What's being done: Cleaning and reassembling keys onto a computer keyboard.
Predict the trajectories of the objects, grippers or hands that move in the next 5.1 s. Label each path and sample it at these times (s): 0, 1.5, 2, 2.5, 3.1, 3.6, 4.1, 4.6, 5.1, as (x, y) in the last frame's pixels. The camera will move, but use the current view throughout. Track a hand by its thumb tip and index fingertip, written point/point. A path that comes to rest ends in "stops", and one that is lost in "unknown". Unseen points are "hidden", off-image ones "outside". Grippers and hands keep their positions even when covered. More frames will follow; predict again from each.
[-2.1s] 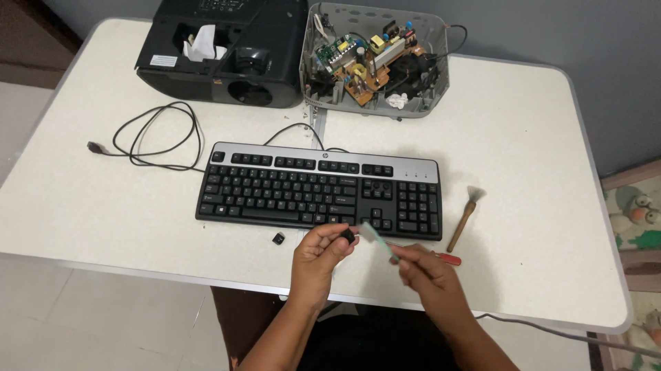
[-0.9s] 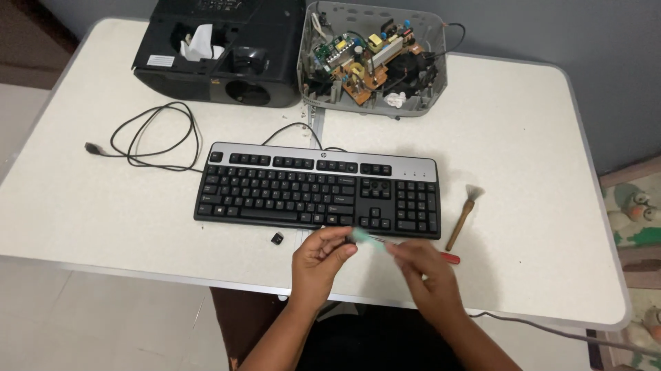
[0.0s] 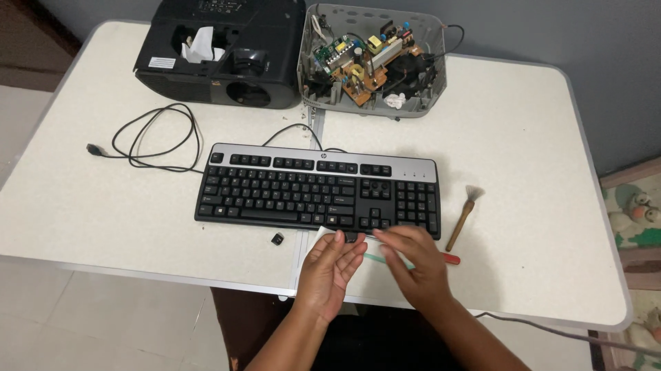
black keycap: (351, 237) (386, 182) (376, 182) (375, 179) (375, 182) stops
black keycap: (277, 239) (277, 239) (277, 239) (277, 239) (277, 239) (277, 239) (277, 241) (333, 238) (346, 240)
left hand: (341, 234)/(343, 240) (355, 243)/(355, 223) (357, 244)/(357, 226) (356, 243)/(357, 225) (357, 244)/(357, 226) (352, 244)/(355, 228) (284, 249)/(277, 237) (333, 247)/(331, 232) (345, 250)/(340, 226)
right hand: (384, 248)/(377, 232) (385, 188)/(384, 176) (376, 188)/(372, 177) (370, 205)/(374, 179) (369, 203)/(375, 188) (377, 228)/(378, 203) (391, 265)/(386, 253) stops

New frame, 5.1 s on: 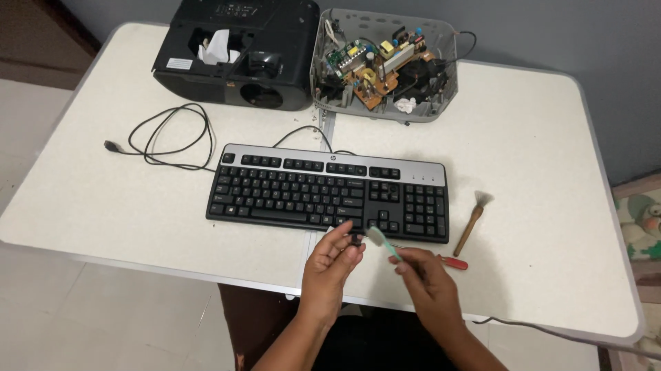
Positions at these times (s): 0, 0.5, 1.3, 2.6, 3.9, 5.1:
green toothbrush: (395, 255) (393, 267) (388, 271) (398, 273) (393, 267) (399, 261)
black keycap: (355, 239) (360, 247) (355, 242) (354, 244) (355, 246) (395, 185)
left hand: (354, 249)/(349, 225) (364, 257)/(362, 237) (347, 245)/(356, 235) (355, 254)/(353, 234) (363, 253)/(345, 225) (366, 252)/(361, 227)
right hand: (401, 267)/(398, 252) (403, 280)/(393, 263) (394, 281)/(385, 265) (405, 283)/(395, 270) (393, 276)/(381, 263) (398, 192)/(394, 179)

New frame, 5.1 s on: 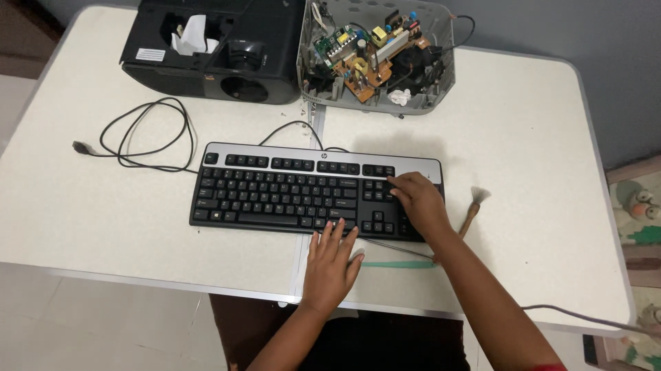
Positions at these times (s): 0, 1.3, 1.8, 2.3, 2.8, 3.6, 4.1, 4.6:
red-handled screwdriver: (414, 253) (414, 253) (414, 253) (417, 254) (423, 253) (438, 219) (435, 213) (439, 219)
left hand: (362, 256)/(357, 230) (362, 257)/(358, 234) (362, 256)/(359, 233) (349, 252)/(355, 242) (352, 254)/(355, 243) (359, 205)/(364, 189) stops
right hand: (394, 191)/(389, 177) (396, 217)/(390, 184) (401, 222)/(389, 181) (423, 259)/(416, 251) (424, 254)/(418, 249) (425, 217)/(415, 216) (437, 214)/(411, 206) (434, 219)/(415, 211)

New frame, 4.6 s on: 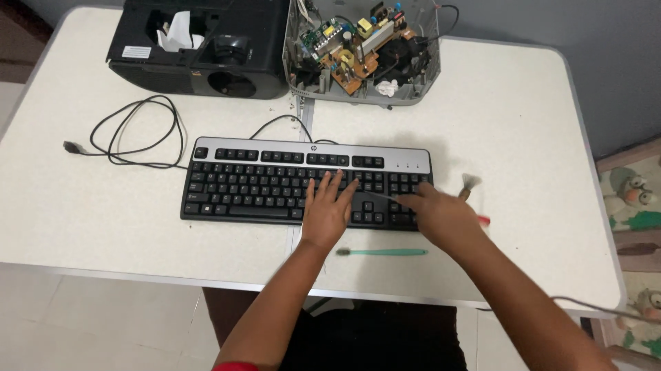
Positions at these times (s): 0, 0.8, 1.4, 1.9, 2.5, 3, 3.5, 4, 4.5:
red-handled screwdriver: (427, 207) (419, 206) (414, 213) (412, 225) (429, 216) (437, 202) (411, 186) (429, 195) (432, 200)
black keycap: (359, 185) (359, 185) (358, 186) (243, 219) (234, 230) (227, 240) stops
left hand: (348, 200)/(356, 182) (347, 202)/(357, 182) (361, 191)/(358, 179) (247, 220)/(240, 211) (253, 237)/(242, 230) (310, 224)/(312, 199) (362, 197)/(364, 175) (365, 199)/(367, 177) (373, 188)/(371, 177)
right hand: (424, 208)/(406, 201) (414, 207)/(400, 203) (409, 216)/(391, 205) (421, 236)/(405, 222) (433, 219)/(418, 207) (425, 207)/(413, 203) (404, 192)/(401, 199) (425, 195)/(410, 191) (423, 198)/(410, 192)

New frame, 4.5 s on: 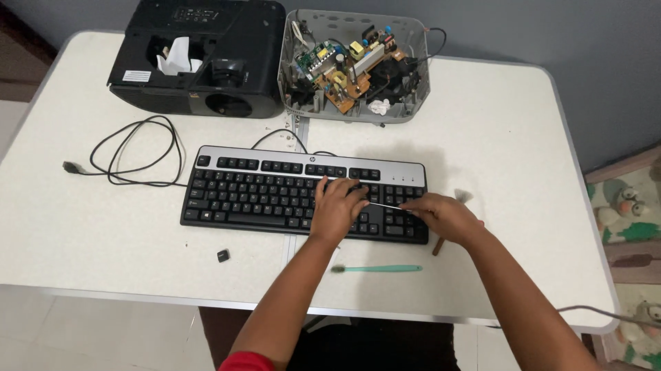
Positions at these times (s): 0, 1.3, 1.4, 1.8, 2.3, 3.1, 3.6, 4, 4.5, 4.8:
red-handled screwdriver: (423, 213) (414, 227) (422, 225) (439, 223) (441, 210) (439, 205) (442, 207) (432, 193) (400, 179) (394, 166)
black keycap: (362, 196) (277, 230) (260, 246) (253, 252) stops
left hand: (367, 202)/(365, 191) (284, 237)/(280, 223) (265, 252)/(262, 242) (262, 258)/(254, 244) (370, 202)/(369, 188) (375, 201)/(373, 191) (372, 199)/(363, 195) (371, 202)/(368, 193) stops
right hand: (416, 211)/(403, 205) (423, 232)/(410, 220) (426, 229)/(412, 219) (433, 221)/(420, 215) (437, 221)/(413, 213) (427, 213)/(407, 203) (436, 214)/(417, 199) (420, 199)/(416, 197) (384, 192)/(389, 190) (383, 177)/(384, 183)

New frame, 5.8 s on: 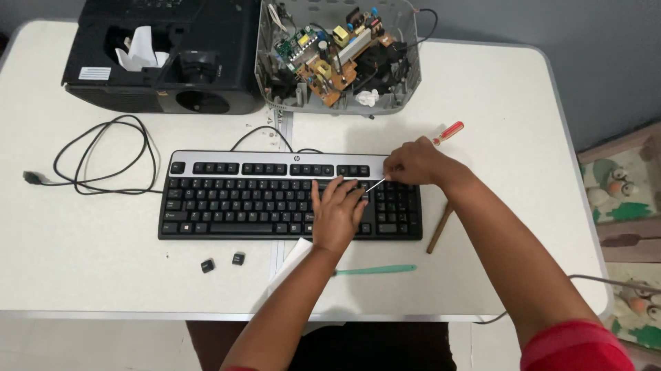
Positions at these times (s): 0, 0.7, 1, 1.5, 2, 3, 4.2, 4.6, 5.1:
green toothbrush: (372, 270) (372, 270) (372, 270) (372, 270) (372, 270) (376, 263) (385, 213) (380, 204) (372, 270)
red-handled screwdriver: (414, 159) (404, 157) (404, 157) (404, 241) (404, 257) (402, 263) stops
black keycap: (365, 196) (365, 196) (365, 196) (357, 204) (266, 265) (261, 261) stops
left hand: (367, 201)/(363, 191) (366, 201)/(362, 191) (368, 203)/(363, 192) (360, 206)/(355, 200) (266, 270)/(263, 263) (261, 266)/(259, 253) (317, 267)/(308, 239) (317, 269)/(308, 242) (310, 265)/(306, 241)
right hand: (385, 177)/(389, 175) (377, 170)/(382, 160) (378, 172)/(381, 159) (373, 230)/(380, 245) (375, 252)/(384, 248) (384, 268)/(381, 265) (399, 217)/(388, 213) (394, 205)/(381, 201) (377, 278)/(368, 267)

